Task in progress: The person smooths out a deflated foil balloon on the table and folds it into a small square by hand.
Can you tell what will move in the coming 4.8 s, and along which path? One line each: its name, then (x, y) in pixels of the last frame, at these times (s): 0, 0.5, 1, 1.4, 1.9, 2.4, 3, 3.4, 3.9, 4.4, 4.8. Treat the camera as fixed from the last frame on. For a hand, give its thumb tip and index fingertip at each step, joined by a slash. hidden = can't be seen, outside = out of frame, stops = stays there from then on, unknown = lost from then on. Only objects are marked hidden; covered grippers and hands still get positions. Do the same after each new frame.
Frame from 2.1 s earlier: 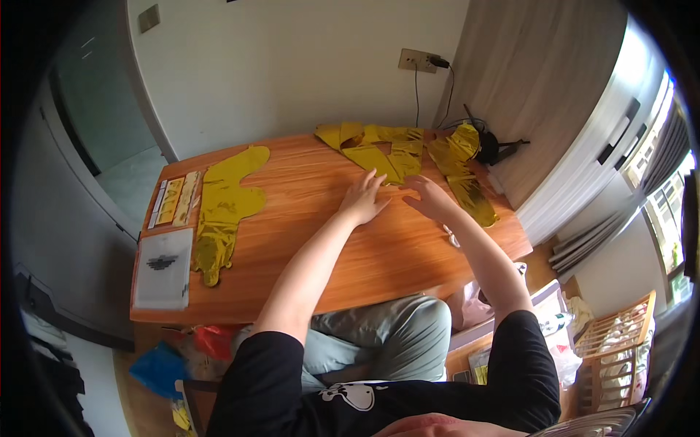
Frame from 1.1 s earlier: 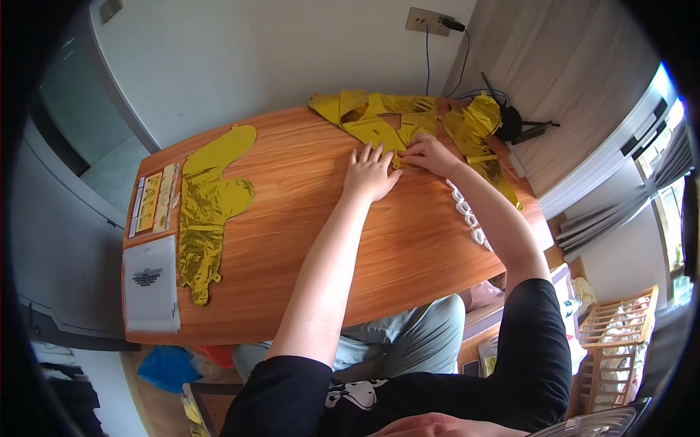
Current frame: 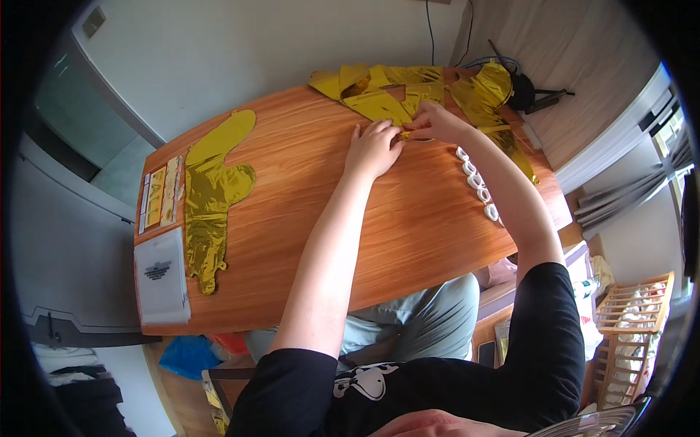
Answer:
gold foil letter A balloon: (383, 94) (386, 93) (388, 92) (391, 93) (404, 59) (516, 20) (538, 388) outside (307, 292) (294, 229) (280, 234)
left hand: (402, 142)/(396, 128) (402, 143)/(400, 129) (405, 144)/(402, 132) (401, 143)/(398, 131) (402, 143)/(399, 131) (400, 145)/(397, 130) (435, 328)/(480, 220) (398, 403)/(399, 381) (298, 272)/(284, 251) (222, 261)/(202, 251) (227, 267)/(195, 257)
right hand: (412, 135)/(409, 129) (407, 122)/(410, 121) (406, 92)/(416, 92) (416, 82)/(422, 77) (444, 33)/(448, 37) outside (557, 398)/(564, 397) (524, 393)/(528, 379) (349, 233)/(347, 202) (337, 209)/(338, 170) (334, 200)/(329, 157)

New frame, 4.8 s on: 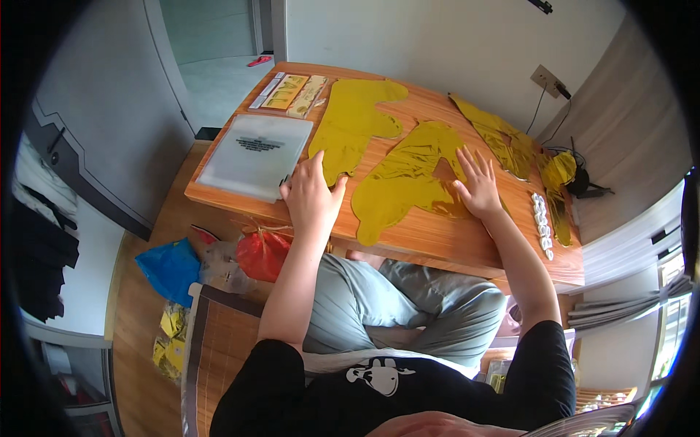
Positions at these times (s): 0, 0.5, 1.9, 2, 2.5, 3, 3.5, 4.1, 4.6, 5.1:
gold foil letter A balloon: (421, 175) (436, 173) stops
gold foil letter F balloon: (350, 122) (350, 123) (479, 78) (506, 75) (452, 165) (449, 192) (443, 187) (441, 182) (439, 181) (453, 174)
left hand: (341, 180)/(318, 154) (335, 181)/(316, 150) (335, 181)/(325, 167) (332, 182)/(322, 168) (366, 211)/(361, 186) (357, 207)/(361, 186) unknown
right hand: (452, 180)/(460, 150) (333, 177)/(332, 167) (513, 90)/(515, 96) (535, 88)/(538, 92) (470, 224)/(469, 214) (457, 282)/(446, 243) (450, 243)/(449, 225) (450, 240)/(446, 222) (446, 240)/(443, 222) (483, 232)/(482, 214)

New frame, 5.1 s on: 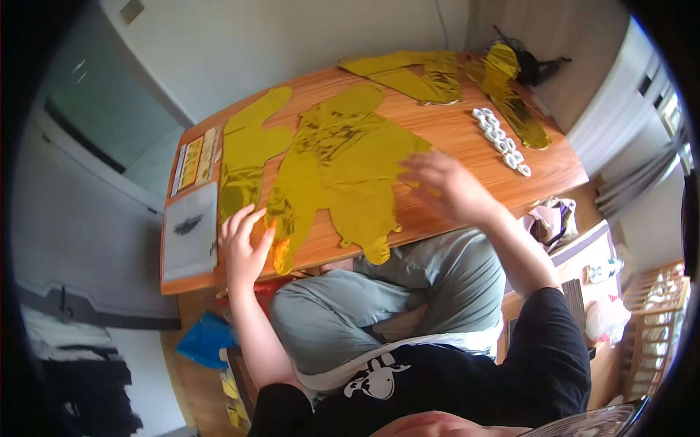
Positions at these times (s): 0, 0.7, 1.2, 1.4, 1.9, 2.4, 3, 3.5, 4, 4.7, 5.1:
gold foil letter L balloon: (509, 98) (509, 98) (507, 92) (507, 92) (507, 92) (509, 91) (505, 90) (507, 91) (513, 92) (568, 32) (561, 218)
left hand: (268, 232)/(261, 212) (466, 136)/(474, 128) (513, 134)/(510, 125) (511, 132)/(507, 125) (508, 124)/(506, 121) (515, 135)/(514, 124) (513, 132)/(509, 128) (511, 129)/(511, 122) (524, 128)/(516, 121) (526, 135)/(504, 109) (549, 195)/(541, 198)
right hand: (419, 193)/(406, 174) (522, 139)/(523, 130) (518, 136)/(521, 133) (518, 137)/(521, 133) (518, 130)/(523, 129) (518, 129)/(520, 124) (516, 133)/(519, 123) (515, 130)/(518, 123) (522, 131)/(523, 121) (652, 81)/(648, 70) (518, 309)/(523, 308)

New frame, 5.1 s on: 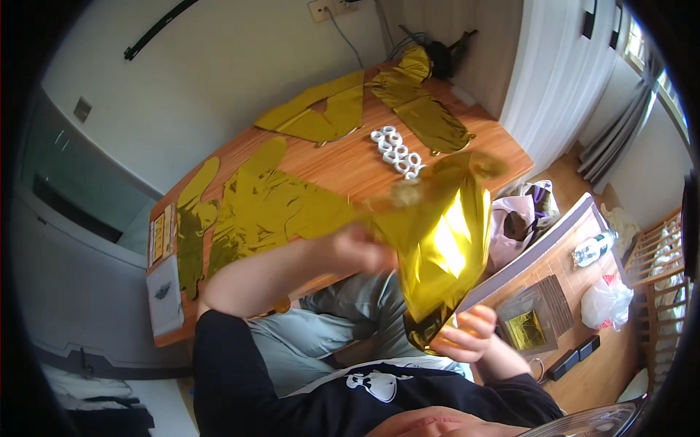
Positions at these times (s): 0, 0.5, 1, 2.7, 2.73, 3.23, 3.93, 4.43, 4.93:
gold foil letter L balloon: (443, 246) (376, 313) (359, 359) (275, 218) (275, 218) (275, 219) (271, 220) stops
left hand: (405, 228)/(432, 219) (354, 369)/(364, 339) (315, 392)/(320, 384) (259, 223)/(250, 198) (259, 223)/(249, 198) (258, 224)/(247, 200) (252, 226)/(232, 196) (258, 229)/(244, 198) (256, 227)/(241, 195)
right hand: (430, 342)/(430, 343) (370, 376)/(349, 376) (348, 374)/(328, 352) (301, 194)/(295, 182) (301, 196)/(297, 185) stops

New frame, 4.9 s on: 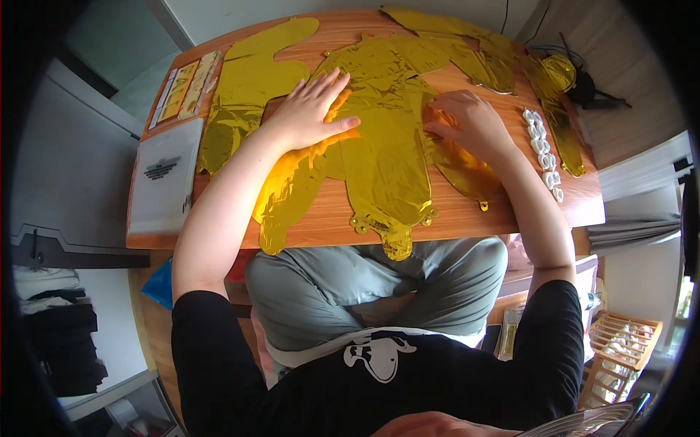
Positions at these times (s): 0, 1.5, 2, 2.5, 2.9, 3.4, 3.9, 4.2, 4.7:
right hand: (434, 126)/(437, 106) (442, 117)/(437, 107) (443, 121)/(440, 113) (440, 85)/(442, 79) (423, 42)/(439, 51) (412, 46)/(424, 53) (412, 18)/(418, 23) (411, 43)/(435, 30) (390, 13)/(393, 17)

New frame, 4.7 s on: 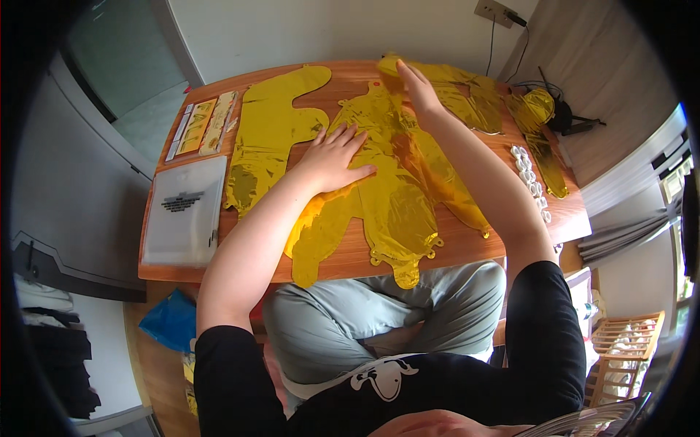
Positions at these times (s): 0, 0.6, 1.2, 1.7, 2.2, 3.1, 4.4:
gold foil letter A balloon: (341, 199) (341, 199) (341, 199) (341, 199) (392, 178) (364, 186) (363, 189)
gold foil letter L balloon: (394, 173) (391, 176) (390, 177) (388, 177) (389, 179) (389, 182) (385, 193)
right hand: (395, 65)/(395, 68) (380, 103)/(381, 100) (368, 110)/(380, 88) (391, 86)/(396, 79) (477, 183)/(480, 184) (409, 148)/(407, 127) (379, 159)/(389, 120)

